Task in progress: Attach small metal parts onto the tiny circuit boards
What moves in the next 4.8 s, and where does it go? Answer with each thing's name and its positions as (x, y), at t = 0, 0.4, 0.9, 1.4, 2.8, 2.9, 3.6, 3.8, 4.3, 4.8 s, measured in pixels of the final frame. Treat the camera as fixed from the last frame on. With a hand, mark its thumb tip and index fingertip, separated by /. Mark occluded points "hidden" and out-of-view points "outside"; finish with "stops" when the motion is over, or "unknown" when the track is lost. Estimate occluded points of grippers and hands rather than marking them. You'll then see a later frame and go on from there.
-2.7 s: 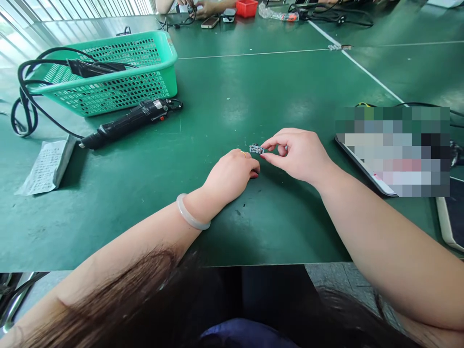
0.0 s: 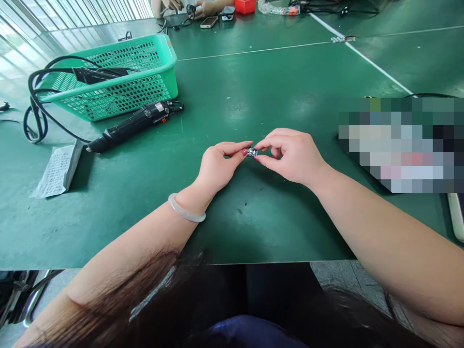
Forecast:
tiny circuit board: (252, 152) (249, 151) (248, 150) (248, 149) (131, 209) (122, 213) (121, 213) (119, 213) (152, 191) (182, 174)
left hand: (245, 151)/(254, 144) (247, 160)/(250, 139) (248, 156)/(251, 141) (249, 156)/(250, 142) (106, 215)/(124, 201) (105, 218)/(129, 202) (120, 212)/(122, 205) (120, 210)/(123, 203) (158, 191)/(162, 186) (237, 136)/(246, 134)
right hand: (256, 155)/(253, 155) (256, 154)/(252, 152) (257, 153)/(252, 150) (256, 153)/(251, 150) (246, 160)/(243, 155) (247, 160)/(244, 155) (248, 159)/(245, 154) (248, 159)/(245, 154) (249, 160)/(242, 150) (257, 159)/(250, 152)

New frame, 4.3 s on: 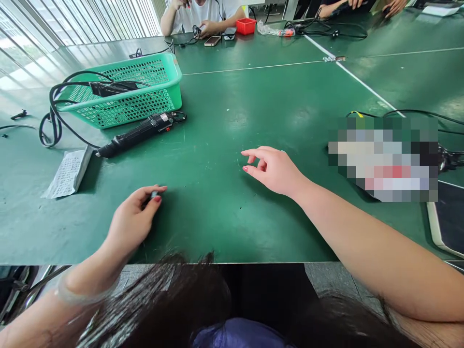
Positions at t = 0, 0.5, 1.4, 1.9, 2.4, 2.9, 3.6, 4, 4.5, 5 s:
tiny circuit board: (155, 194) (184, 178) (239, 148) (249, 157) stops
left hand: (161, 194)/(165, 190) (235, 145)/(243, 144) (242, 148)/(245, 144) (254, 155)/(253, 148) (258, 162)/(257, 149) (259, 161)/(256, 148) (254, 163)/(259, 146) (252, 166)/(259, 147) (257, 167)/(260, 148) (255, 162)/(259, 153)
right hand: (245, 168)/(240, 158) (253, 166)/(247, 160) (250, 154)/(250, 152) (249, 157)/(254, 154) (249, 149)/(255, 153) (249, 148)/(256, 156) (257, 153)/(258, 160) stops

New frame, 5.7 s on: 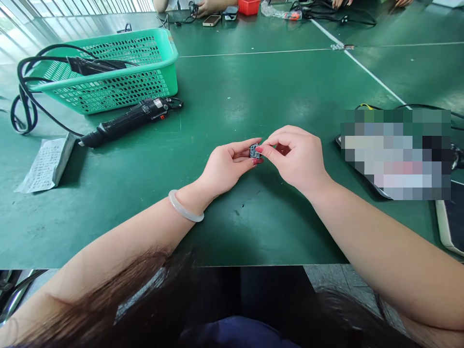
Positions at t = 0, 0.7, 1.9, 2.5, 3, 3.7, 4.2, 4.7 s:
tiny circuit board: (254, 152) (254, 151) (233, 143) (234, 143) (236, 146) (252, 152) (252, 152) (239, 144)
small metal contact piece: (242, 170) (242, 170) (242, 170) (249, 167) (248, 170) (256, 150) hidden hidden
left hand: (258, 162)/(263, 140) (262, 157)/(266, 145) (237, 141)/(239, 137) (232, 144)/(237, 135) (234, 146)/(240, 139) (255, 152)/(252, 147) (257, 152)/(253, 146) (236, 141)/(235, 139)
right hand: (259, 146)/(262, 156) (260, 145)/(261, 156) (246, 168)/(244, 158) (255, 162)/(249, 171) (254, 163)/(252, 166) (260, 147)/(259, 154) (261, 147)/(251, 151) (248, 168)/(246, 166)

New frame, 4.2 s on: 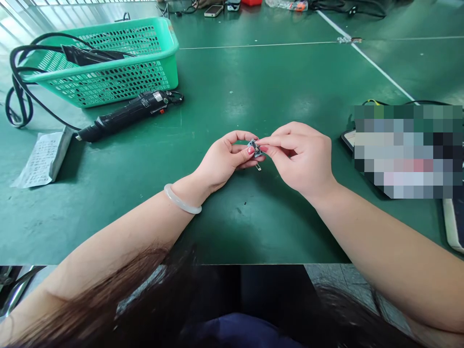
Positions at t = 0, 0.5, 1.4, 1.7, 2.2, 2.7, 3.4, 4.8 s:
tiny circuit board: (254, 148) (241, 140) (251, 151) (251, 151) (249, 147) (246, 145) (246, 143) (262, 142)
left hand: (260, 148)/(256, 142) (238, 137)/(237, 134) (253, 150)/(252, 146) (254, 150)/(253, 147) (247, 141)/(245, 142) (245, 142)/(243, 141) (246, 143)/(241, 140) (254, 153)/(252, 143)
right hand: (264, 142)/(254, 147) (250, 164)/(247, 163) (259, 150)/(252, 157) (258, 150)/(252, 159) (260, 156)/(254, 157) (266, 159)/(254, 163) (261, 148)/(258, 153) (266, 148)/(263, 145)

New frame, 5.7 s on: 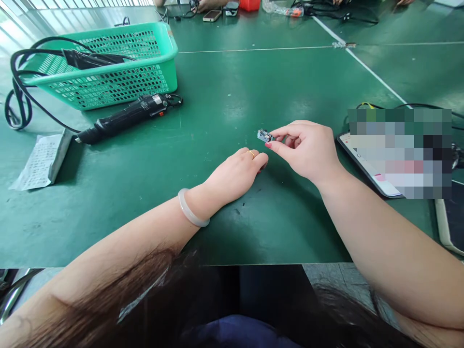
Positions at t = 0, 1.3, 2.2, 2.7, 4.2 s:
tiny circuit board: (265, 136) (257, 151) (256, 152) (253, 150) (256, 155)
left hand: (255, 166)/(261, 172) (249, 150)/(253, 148) (249, 150)/(254, 148) (251, 155)/(254, 142) (252, 158)/(253, 156)
right hand: (269, 143)/(265, 141) (257, 154)/(256, 155) (258, 154)/(256, 155) (260, 154)/(255, 154) (258, 157)/(254, 157)

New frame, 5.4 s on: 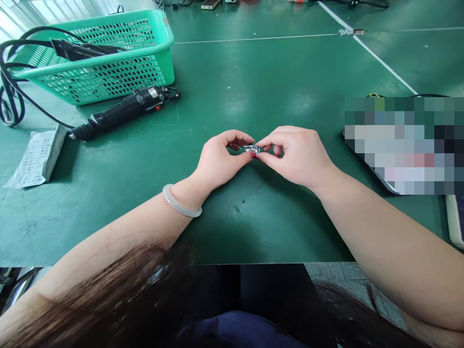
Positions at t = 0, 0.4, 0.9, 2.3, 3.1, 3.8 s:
right hand: (257, 153)/(254, 153) (257, 154)/(253, 153) (259, 156)/(254, 150) (258, 155)/(258, 148) (261, 150)/(252, 141) (260, 150)/(253, 141)

